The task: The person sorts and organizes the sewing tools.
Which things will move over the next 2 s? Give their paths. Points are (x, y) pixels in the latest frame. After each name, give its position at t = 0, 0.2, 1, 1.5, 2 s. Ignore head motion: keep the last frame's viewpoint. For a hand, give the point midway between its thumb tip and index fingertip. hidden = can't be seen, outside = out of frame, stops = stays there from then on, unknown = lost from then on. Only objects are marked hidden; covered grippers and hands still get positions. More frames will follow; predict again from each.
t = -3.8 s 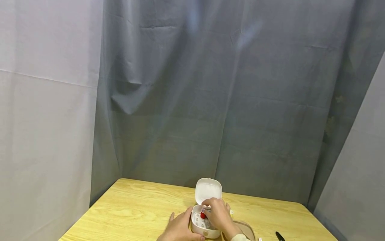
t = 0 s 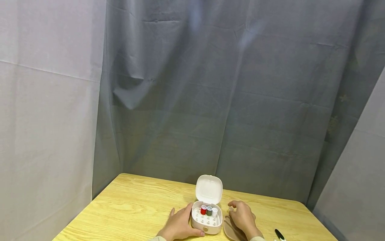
yellow thread spool: (231, 210) (231, 210) (231, 208) (230, 205) (229, 199)
right hand: (234, 206) (234, 206) (234, 203) (234, 200) (233, 194)

